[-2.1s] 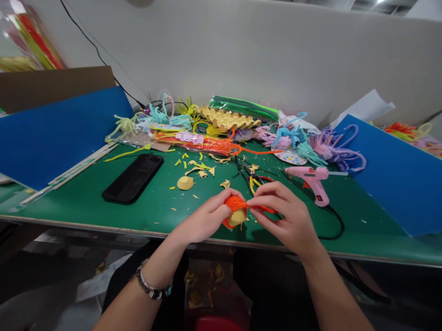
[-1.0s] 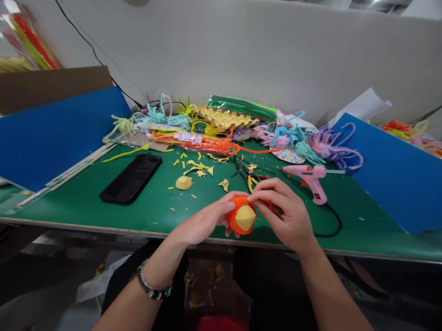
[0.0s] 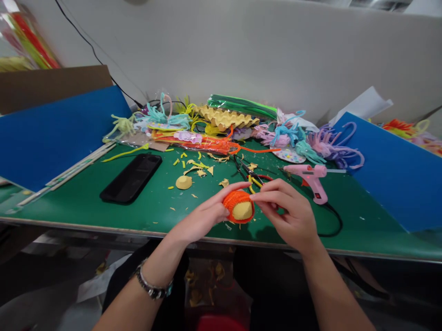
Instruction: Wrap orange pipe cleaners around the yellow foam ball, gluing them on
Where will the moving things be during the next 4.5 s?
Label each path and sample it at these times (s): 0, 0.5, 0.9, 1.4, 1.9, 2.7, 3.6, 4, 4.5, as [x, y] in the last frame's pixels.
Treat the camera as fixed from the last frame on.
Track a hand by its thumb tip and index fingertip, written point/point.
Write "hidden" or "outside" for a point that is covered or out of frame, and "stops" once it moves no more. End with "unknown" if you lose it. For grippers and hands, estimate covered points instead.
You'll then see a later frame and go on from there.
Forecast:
left hand: [232, 215]/[250, 187] [231, 201]/[252, 196] [236, 213]/[252, 198] [232, 214]/[251, 197] [220, 179]/[225, 180] [226, 180]/[236, 192] [242, 210]/[250, 203] [235, 209]/[246, 201] [227, 208]/[242, 195]
right hand: [258, 198]/[248, 202] [257, 199]/[245, 202] [257, 200]/[243, 203] [255, 201]/[243, 203] [253, 193]/[248, 197] [249, 193]/[245, 198] [251, 198]/[243, 202] [252, 200]/[243, 202] [249, 200]/[238, 202]

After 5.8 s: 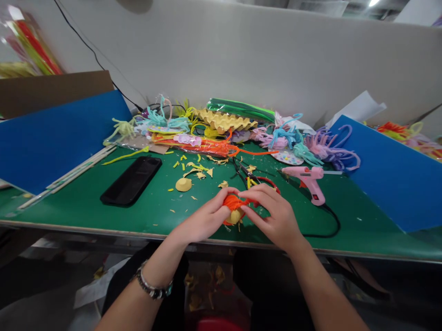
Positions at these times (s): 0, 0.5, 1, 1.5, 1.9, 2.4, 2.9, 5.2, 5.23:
yellow ball wrapped in orange pipe cleaner: [233, 209] [227, 198] [220, 188] [216, 187] [217, 202] [219, 202] [224, 200] [228, 199] [228, 199]
left hand: [230, 208]/[241, 196] [226, 202]/[229, 186] [217, 194]/[220, 176] [215, 193]/[216, 176] [213, 198]/[223, 188] [213, 202]/[226, 186] [209, 181]/[214, 184] unknown
right hand: [242, 205]/[235, 201] [243, 205]/[242, 204] [240, 205]/[245, 215] [244, 203]/[238, 202] [246, 200]/[239, 200] [247, 200]/[239, 201] [247, 197]/[238, 198] [251, 194]/[244, 196] [251, 194]/[244, 196]

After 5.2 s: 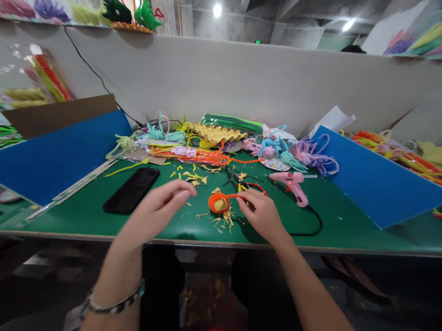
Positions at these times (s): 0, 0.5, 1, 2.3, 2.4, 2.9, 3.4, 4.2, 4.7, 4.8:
yellow ball wrapped in orange pipe cleaner: [219, 203] [218, 203] [219, 203] [226, 200] stops
bunch of yellow scraps: [226, 219] [226, 219] [226, 219] [226, 219] [226, 219] [226, 219] [226, 219] [218, 234] [214, 246] hidden
left hand: [192, 198]/[193, 202] [178, 220]/[184, 240] [189, 177]/[192, 195] [127, 171]/[147, 160] [196, 187]/[194, 170] [193, 186]/[202, 195] [223, 217]/[225, 214] [226, 236]/[230, 240] [211, 235]/[217, 249] [210, 235]/[209, 250]
right hand: [238, 198]/[233, 200] [239, 198]/[233, 200] [239, 195]/[233, 196] [247, 190]/[241, 190] stops

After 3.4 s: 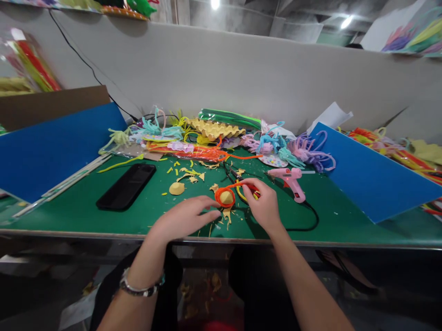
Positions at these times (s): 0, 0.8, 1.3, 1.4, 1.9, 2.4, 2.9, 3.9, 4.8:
orange pipe cleaner: [242, 157] [242, 157] [242, 157] [242, 157] [242, 157] [242, 157] [238, 157] [237, 48] [325, 300]
bunch of yellow scraps: [226, 215] [216, 230] [212, 242] hidden hidden hidden hidden hidden hidden
left hand: [221, 212]/[223, 210] [224, 232]/[228, 236] [209, 230]/[215, 245] [208, 231]/[207, 246] [208, 187]/[215, 191] [201, 179]/[196, 195] [188, 179]/[187, 183] [195, 187]/[192, 190] [238, 241]/[254, 230]
right hand: [245, 186]/[239, 187] [246, 185]/[240, 186] [244, 186]/[238, 187] [244, 187]/[238, 187] [248, 185]/[242, 181] [249, 184]/[251, 172] [249, 155]/[246, 155] [276, 84]/[265, 100] [264, 223]/[252, 218]

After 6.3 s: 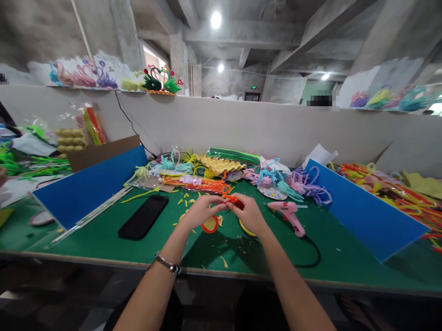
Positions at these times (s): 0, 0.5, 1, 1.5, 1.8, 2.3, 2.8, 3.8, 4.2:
yellow ball wrapped in orange pipe cleaner: [210, 223] [197, 219] [198, 228] [204, 236] [207, 243] [207, 231] [209, 238] [200, 241] [197, 239]
orange pipe cleaner: [233, 200] [218, 196] [256, 219] [256, 239] [217, 215] [227, 203] [243, 248] [280, 236] [267, 222]
left hand: [227, 206]/[230, 210] [213, 202]/[215, 208] [214, 208]/[215, 216] [215, 219]/[213, 224] [215, 220]/[211, 226] [219, 209]/[219, 215] [217, 208]/[218, 215] [217, 213]/[216, 222] [218, 209]/[216, 218]
right hand: [226, 203]/[224, 206] [220, 203]/[216, 193] [214, 205]/[215, 210] [223, 209]/[214, 215] [217, 214]/[212, 218] [221, 205]/[228, 212] [220, 203]/[215, 205] [222, 215]/[215, 218] [219, 209]/[212, 216]

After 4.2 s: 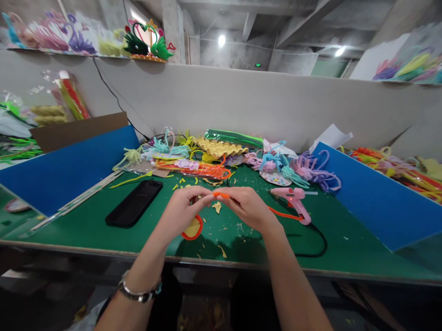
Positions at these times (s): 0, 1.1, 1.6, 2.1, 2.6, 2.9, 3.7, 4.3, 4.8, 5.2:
yellow ball wrapped in orange pipe cleaner: [192, 228] [195, 233] [193, 230] [192, 227] [192, 225] [190, 226] [184, 232] [188, 230] stops
orange pipe cleaner: [275, 211] [267, 201] [218, 195] [222, 199] [220, 195] [222, 192] [219, 192] [222, 195] stops
left hand: [215, 196]/[214, 206] [216, 193]/[216, 202] [209, 191]/[213, 193] [214, 197]/[217, 203] [213, 195]/[215, 199] [216, 196]/[215, 202] [212, 195]/[207, 208] [217, 196]/[217, 204] [216, 192]/[213, 197] [214, 193]/[212, 202]
right hand: [217, 196]/[209, 203] [222, 188]/[216, 187] [220, 194]/[219, 201] [225, 199]/[218, 206] [221, 194]/[223, 206] [225, 183]/[225, 187] [224, 191]/[218, 193] [226, 192]/[231, 203] [227, 187]/[235, 198] [228, 196]/[237, 207]

